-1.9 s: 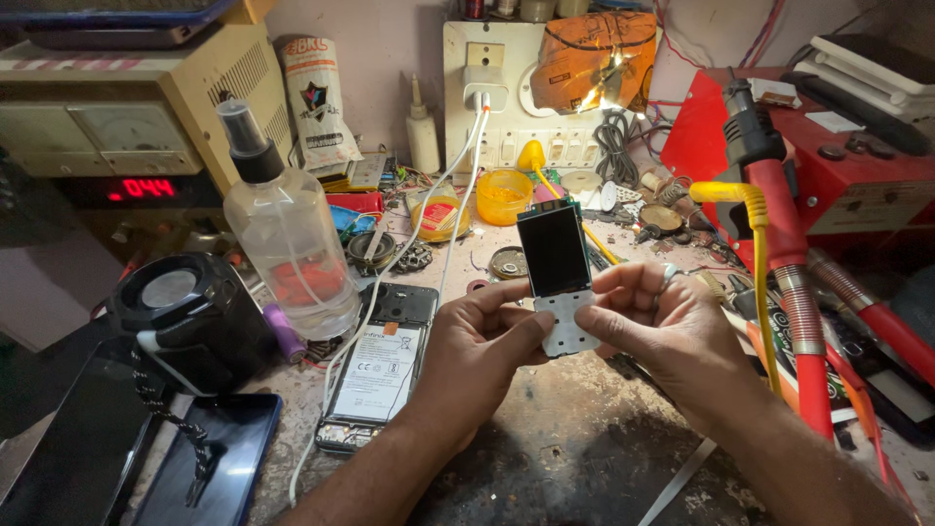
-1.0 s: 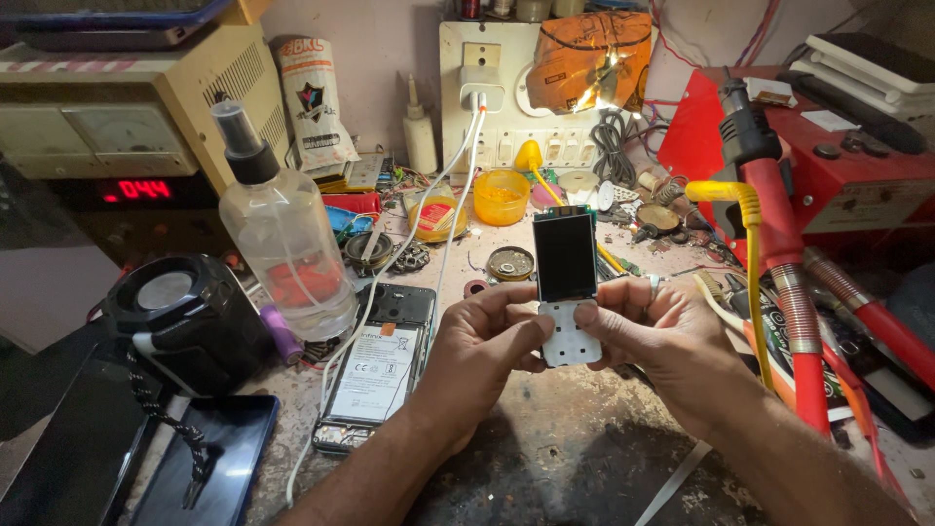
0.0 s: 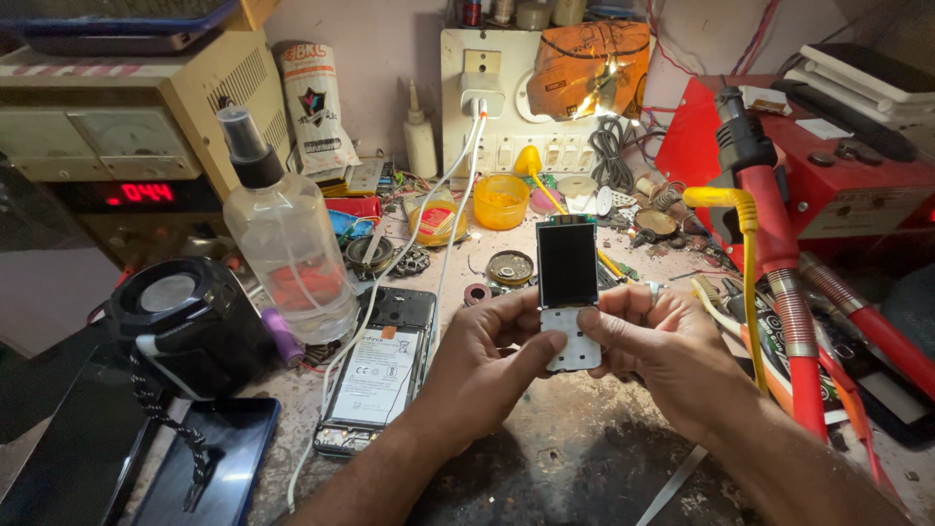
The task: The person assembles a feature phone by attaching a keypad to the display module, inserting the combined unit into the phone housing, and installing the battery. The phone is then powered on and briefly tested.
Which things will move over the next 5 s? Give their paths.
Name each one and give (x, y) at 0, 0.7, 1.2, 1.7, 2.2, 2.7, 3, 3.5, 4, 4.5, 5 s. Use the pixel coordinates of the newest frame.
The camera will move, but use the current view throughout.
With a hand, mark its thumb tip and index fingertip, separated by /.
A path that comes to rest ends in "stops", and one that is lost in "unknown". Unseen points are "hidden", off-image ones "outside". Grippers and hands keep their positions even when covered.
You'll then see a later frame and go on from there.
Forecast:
phone circuit board with display and white keypad sheet: (568, 292) (579, 282) (570, 288) (552, 276) (546, 277) (549, 280) (547, 283) (545, 292) (539, 288) (542, 281) (551, 271)
left hand: (563, 339)/(568, 304) (560, 351)/(547, 261) (568, 350)/(573, 343) (553, 334)/(557, 334) (547, 333)/(549, 332) (544, 328)/(554, 327) (542, 332)/(550, 331) (551, 334)/(551, 340) (548, 333)/(546, 335) (546, 333)/(549, 329) (533, 327)/(541, 302)
right hand: (591, 318)/(585, 326) (602, 304)/(588, 310) (591, 315)/(583, 319) (574, 335)/(559, 327) (575, 332)/(554, 328) (583, 320)/(569, 329) (595, 309)/(566, 326) (572, 326)/(557, 340) (576, 329)/(561, 326) (575, 330)/(557, 319) (580, 324)/(566, 312)

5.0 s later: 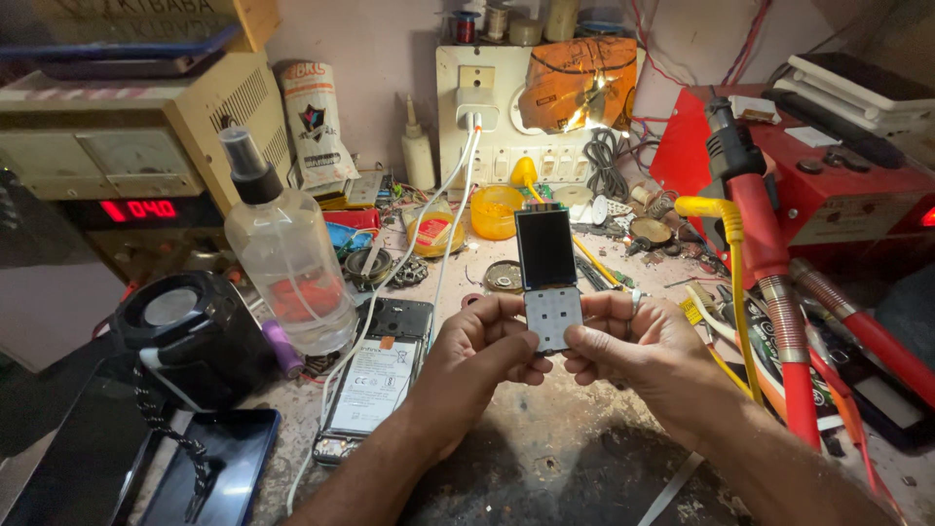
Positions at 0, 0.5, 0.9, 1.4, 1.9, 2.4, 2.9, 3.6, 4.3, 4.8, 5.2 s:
phone circuit board with display and white keypad sheet: (549, 279) (541, 288) (557, 303) (540, 294) (540, 296) (539, 304) (556, 351) (562, 357) (558, 357) (561, 367) (567, 387)
left hand: (532, 335)/(540, 310) (546, 337)/(545, 332) (555, 354)/(559, 350) (542, 333)/(547, 335) (534, 326)/(544, 327) (529, 320)/(531, 315) (552, 357)/(570, 341) (554, 361)/(574, 344) (553, 362)/(571, 349) (556, 371)/(573, 352) (554, 388)/(572, 371)
right hand: (579, 332)/(566, 320) (573, 337)/(558, 328) (586, 320)/(574, 336) (573, 339)/(563, 323) (573, 339)/(565, 323) (567, 339)/(556, 340) (559, 262)/(588, 218) (537, 228)/(553, 174) (539, 230)/(568, 168) (522, 242)/(544, 181) (520, 244)/(539, 190)

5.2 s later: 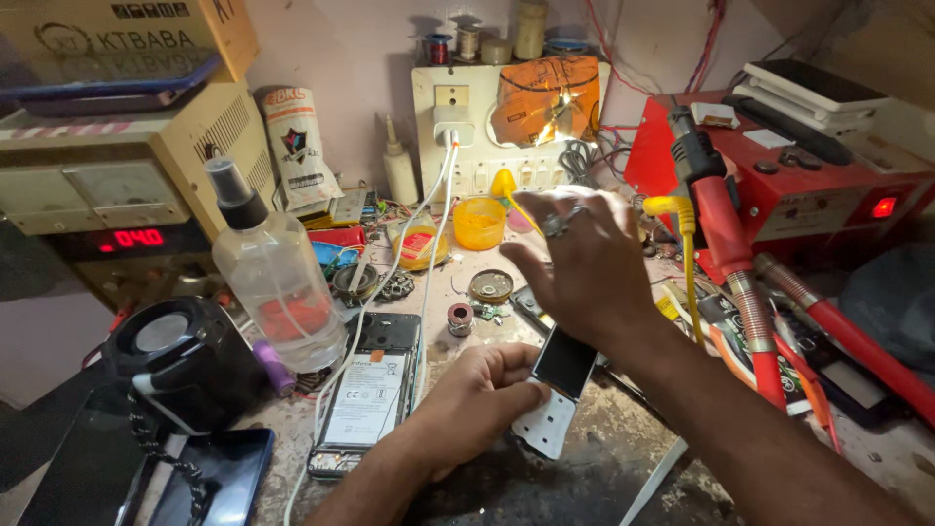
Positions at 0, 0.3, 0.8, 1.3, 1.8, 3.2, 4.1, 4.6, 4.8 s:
phone circuit board with display and white keypad sheet: (558, 390) (538, 349) (506, 318) (516, 326) (503, 311) (472, 290) (464, 276) stops
black front phone housing with keypad: hidden hidden hidden hidden hidden (575, 297) (534, 381) stops
left hand: (546, 392)/(562, 375) (530, 354)/(545, 341) (505, 320)/(515, 305) (514, 328)/(521, 314) (497, 335)/(503, 295) (480, 315)/(470, 276) (462, 290)/(451, 259) (501, 307)/(479, 277) (500, 316)/(473, 282)
right hand: (504, 253)/(520, 200) (557, 213)/(534, 222) (533, 296)/(514, 245) (557, 247)/(536, 255) (546, 257)/(540, 282) (569, 295)/(594, 274) (543, 289)/(532, 295) (525, 300)/(523, 291) (521, 303)/(520, 294)

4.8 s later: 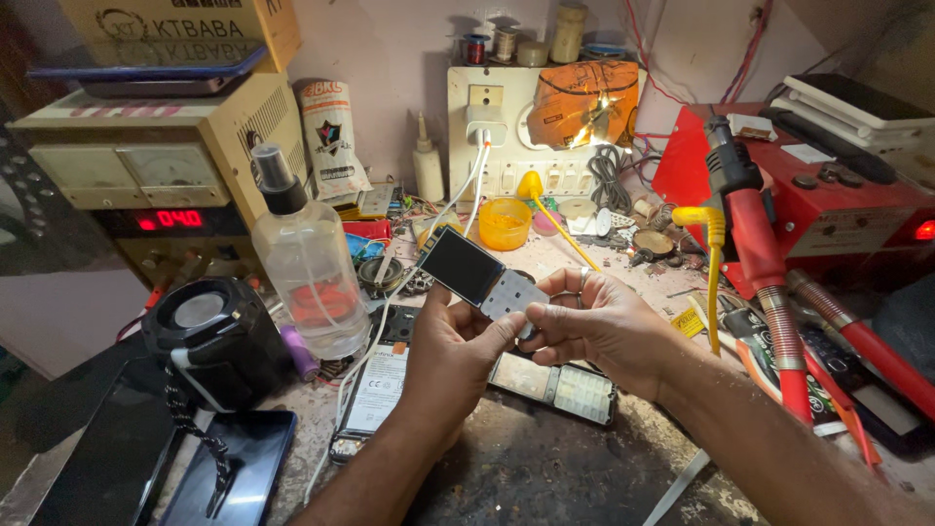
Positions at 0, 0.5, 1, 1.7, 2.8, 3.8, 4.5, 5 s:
phone circuit board with display and white keypad sheet: (482, 282) (479, 279) (483, 280) (492, 263) (481, 268) (486, 266) (504, 294) (547, 311)
left hand: (517, 318)/(491, 283) (514, 318)/(485, 283) (513, 325)/(484, 271) (517, 322)/(522, 303) (503, 306)/(510, 309) (512, 318)/(516, 304) (423, 256)/(468, 269) (473, 272)/(516, 282)
right hand: (539, 306)/(538, 297) (537, 303)/(528, 295) (534, 304)/(523, 301) (541, 293)/(530, 290) (548, 285)/(521, 294) (532, 304)/(518, 287) (555, 284)/(537, 282) (598, 305)/(583, 289)

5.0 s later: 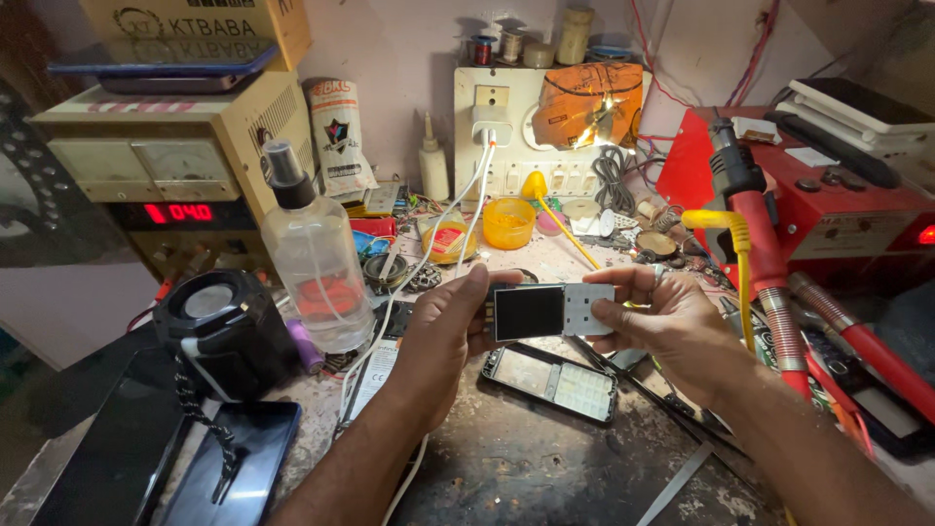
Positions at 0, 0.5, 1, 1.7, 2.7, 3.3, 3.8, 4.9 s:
phone circuit board with display and white keypad sheet: (549, 311) (556, 306) (594, 286) (589, 277) (569, 292) (565, 291) (551, 306) (586, 271)
black front phone housing with keypad: (548, 383) (548, 383) (546, 381) (518, 342) (492, 393) (495, 393) (498, 376) hidden
left hand: (477, 270)/(519, 281) (487, 278)/(516, 283) (516, 416)/(518, 321) (492, 279)/(493, 269) (503, 300)/(502, 314) (493, 293)/(505, 311) (462, 306)/(479, 313) (571, 322)/(610, 352)
right hand: (601, 306)/(586, 289) (608, 302)/(594, 286) (647, 282)/(636, 264) (649, 275)/(641, 254) (624, 290)/(620, 274) (620, 289)/(617, 273) (607, 302)/(602, 283) (638, 279)/(642, 261)

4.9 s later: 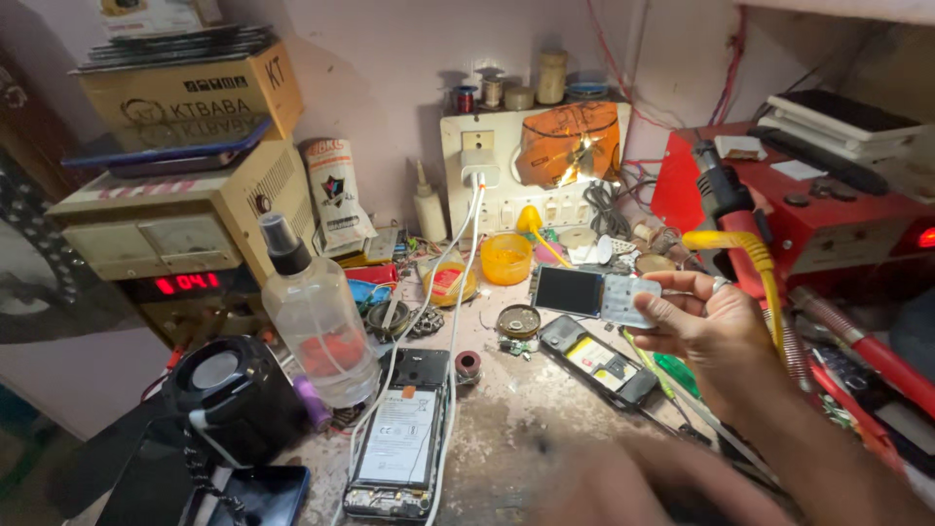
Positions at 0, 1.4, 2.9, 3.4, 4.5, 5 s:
phone circuit board with display and white keypad sheet: (593, 295) (568, 334) (536, 340) (509, 364) (496, 380) (497, 379)
black front phone housing with keypad: hidden (531, 374) (534, 355) (507, 382) (493, 389) (495, 384)
left hand: (580, 353)/(623, 379) (462, 330)/(505, 361) (470, 343)/(494, 322) (444, 335)/(470, 305) (496, 350)/(472, 297) (488, 346)/(465, 294)
right hand: (646, 299)/(649, 281) (593, 346)/(588, 321) (602, 352)/(585, 335) (575, 416)/(551, 394) (553, 453)/(530, 440) (544, 407)/(548, 366)

